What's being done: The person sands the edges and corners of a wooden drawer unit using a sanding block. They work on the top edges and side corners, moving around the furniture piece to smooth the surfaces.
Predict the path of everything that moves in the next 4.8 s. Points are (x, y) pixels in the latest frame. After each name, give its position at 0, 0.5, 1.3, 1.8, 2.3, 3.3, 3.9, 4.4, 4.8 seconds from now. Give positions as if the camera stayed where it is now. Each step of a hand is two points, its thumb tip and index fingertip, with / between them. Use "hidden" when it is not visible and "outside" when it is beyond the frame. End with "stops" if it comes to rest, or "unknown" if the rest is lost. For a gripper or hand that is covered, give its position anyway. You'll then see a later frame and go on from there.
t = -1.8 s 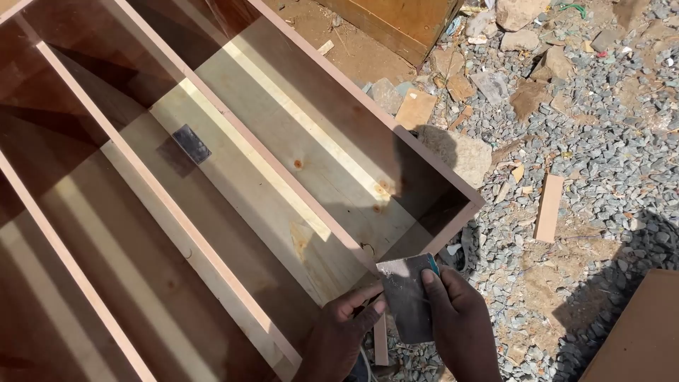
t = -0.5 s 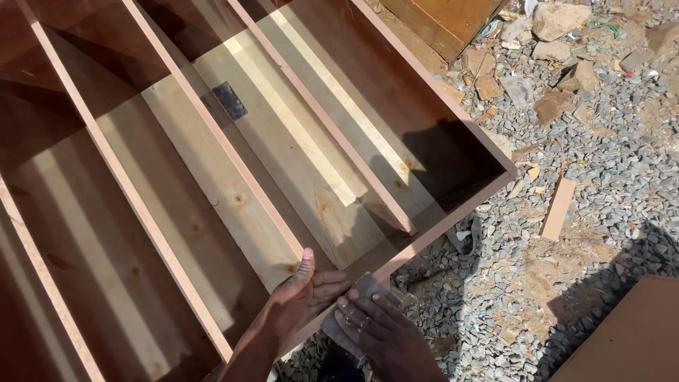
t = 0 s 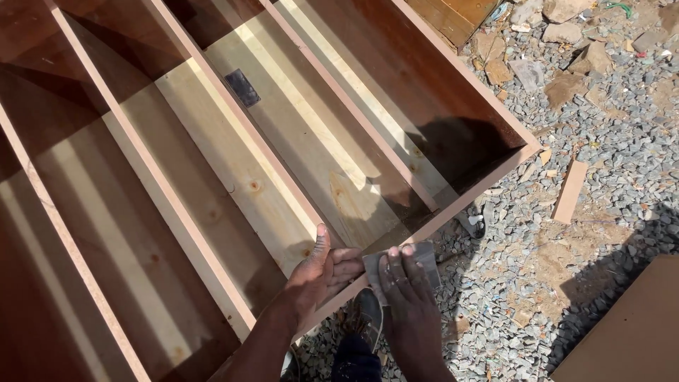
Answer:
folded gray sandpaper: (401, 272) (412, 245) (428, 227) (485, 168) (436, 239) (505, 201) (540, 114) (433, 211) (441, 205)
left hand: (318, 228)/(365, 253) (303, 228)/(338, 232) (375, 197)/(386, 196) (416, 209)/(412, 208) (391, 201)/(410, 213) (514, 156)/(517, 161) (474, 156)/(457, 168) (410, 158)/(417, 187) (379, 195)/(391, 225)
right hand: (375, 295)/(382, 261) (412, 274)/(396, 247) (415, 264)/(403, 226) (465, 193)/(463, 167) (444, 265)/(424, 236) (539, 192)/(528, 199) (543, 123)/(541, 104) (420, 218)/(424, 202) (428, 225)/(418, 204)

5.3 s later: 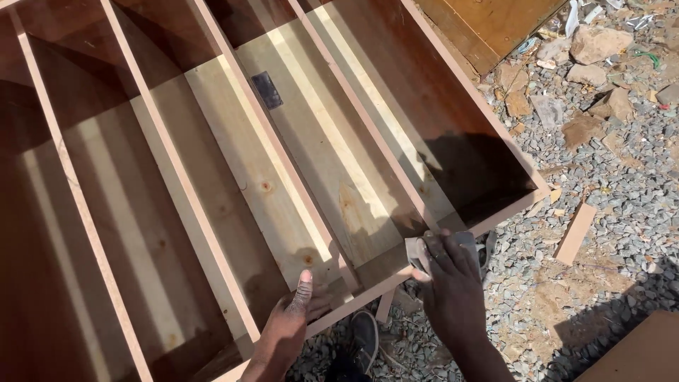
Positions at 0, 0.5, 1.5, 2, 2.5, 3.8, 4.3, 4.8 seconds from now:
folded gray sandpaper: (439, 255) (305, 337) (319, 318) (414, 262) (464, 226) (246, 354) outside (201, 373)
left hand: (304, 270)/(333, 290) (234, 295)/(273, 311) (261, 325)/(296, 320) (369, 236)/(400, 228) (431, 182)/(464, 209) (180, 315)/(246, 342) (150, 338)/(214, 360) (80, 379)/outside
right hand: (426, 277)/(418, 250) (296, 368)/(280, 336) (294, 320)/(338, 297) (408, 244)/(446, 267) (451, 208)/(460, 224) (224, 333)/(287, 350) (173, 372)/(240, 369) (179, 359)/(222, 375)

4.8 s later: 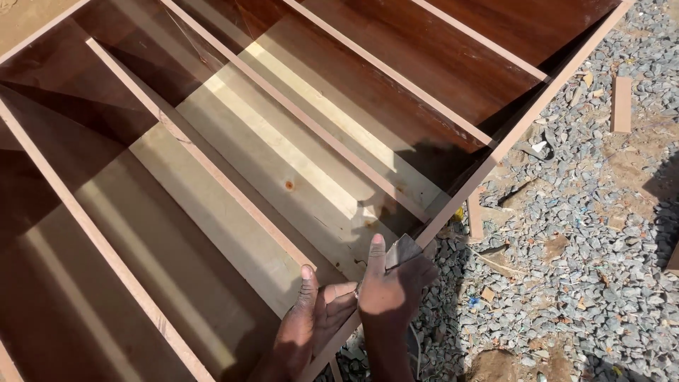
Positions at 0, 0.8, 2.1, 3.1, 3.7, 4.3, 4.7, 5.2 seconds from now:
folded gray sandpaper: (399, 257) (323, 361) outside outside outside outside outside outside
left hand: (304, 270)/(370, 283) outside outside outside outside outside outside outside
right hand: (377, 242)/(414, 260) (294, 349)/(335, 358) outside outside outside outside/(265, 381) outside outside

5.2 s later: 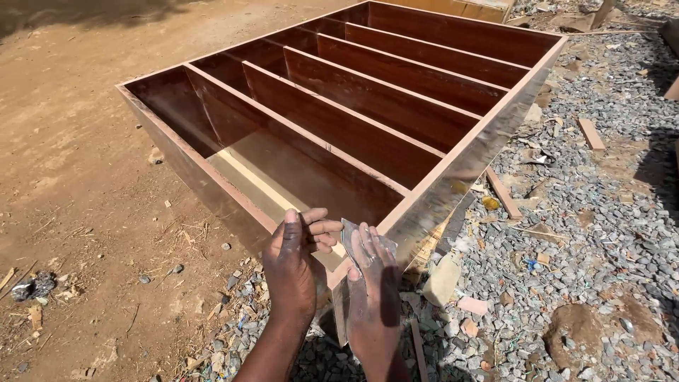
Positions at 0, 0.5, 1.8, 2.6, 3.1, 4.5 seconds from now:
folded gray sandpaper: (364, 246) (330, 316) (342, 294) (356, 332) (343, 334) (345, 322)
left hand: (289, 213)/(324, 213) (314, 266)/(313, 261) (284, 258)/(338, 265) (309, 263)/(334, 276) (314, 262)/(327, 270) (332, 265)/(351, 297)
right hand: (353, 272)/(356, 237) (323, 326)/(338, 296) (325, 294)/(359, 286) (344, 337)/(357, 314) (328, 335)/(340, 327) (342, 324)/(339, 299)

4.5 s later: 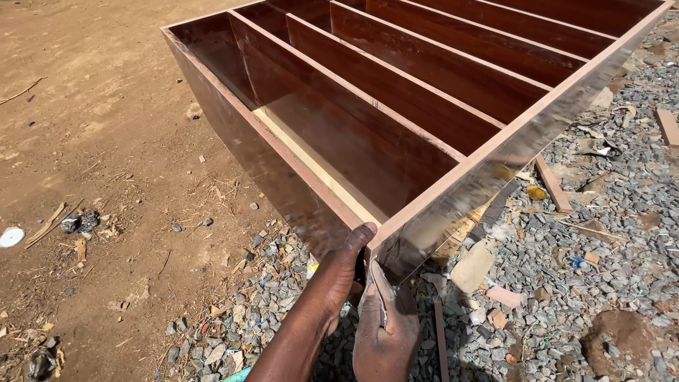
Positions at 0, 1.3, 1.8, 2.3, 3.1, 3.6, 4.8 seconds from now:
folded gray sandpaper: (378, 289) (377, 285) (380, 284) (377, 281) (383, 282) (380, 294) (365, 316)
left hand: (370, 226)/(386, 263) (367, 224)/(394, 268) (370, 225)/(403, 262) (367, 224)/(397, 264) (369, 223)/(404, 265) (355, 226)/(376, 235) (350, 249)/(375, 265)
right hand: (374, 290)/(373, 264) (376, 285)/(375, 263) (378, 284)/(377, 266) (375, 282)/(376, 260) (379, 280)/(379, 264) (373, 293)/(374, 270) (354, 312)/(372, 300)

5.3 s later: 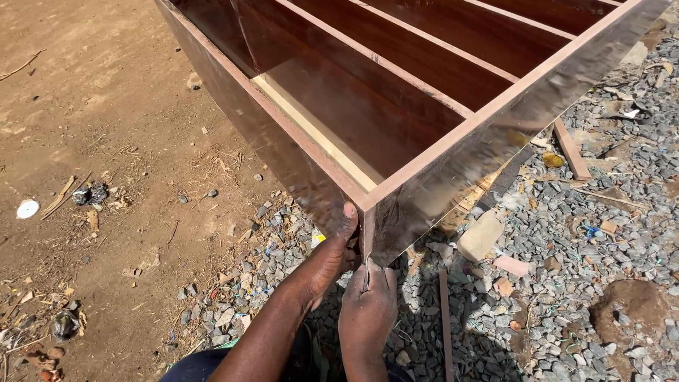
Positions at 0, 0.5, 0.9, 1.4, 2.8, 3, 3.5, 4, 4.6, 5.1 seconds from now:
folded gray sandpaper: (367, 276) (370, 274) (371, 271) (372, 272) (373, 273) (374, 271) (370, 268) (376, 272) (375, 255) (380, 246)
left hand: (351, 211)/(383, 231) (343, 209)/(381, 214) (340, 213)/(376, 221) (342, 213)/(384, 220) (345, 213)/(399, 226) (346, 212)/(399, 226) (343, 209)/(396, 216) (346, 214)/(400, 229) (346, 198)/(401, 214) (354, 194)/(403, 212)
right hand: (362, 270)/(369, 260) (365, 268)/(366, 260) (366, 266)/(367, 255) (365, 268)/(373, 256) (368, 267)/(370, 253) (372, 266)/(366, 253) (366, 261)/(364, 251) (373, 266)/(375, 247) (370, 246)/(369, 230) (374, 232)/(373, 248)

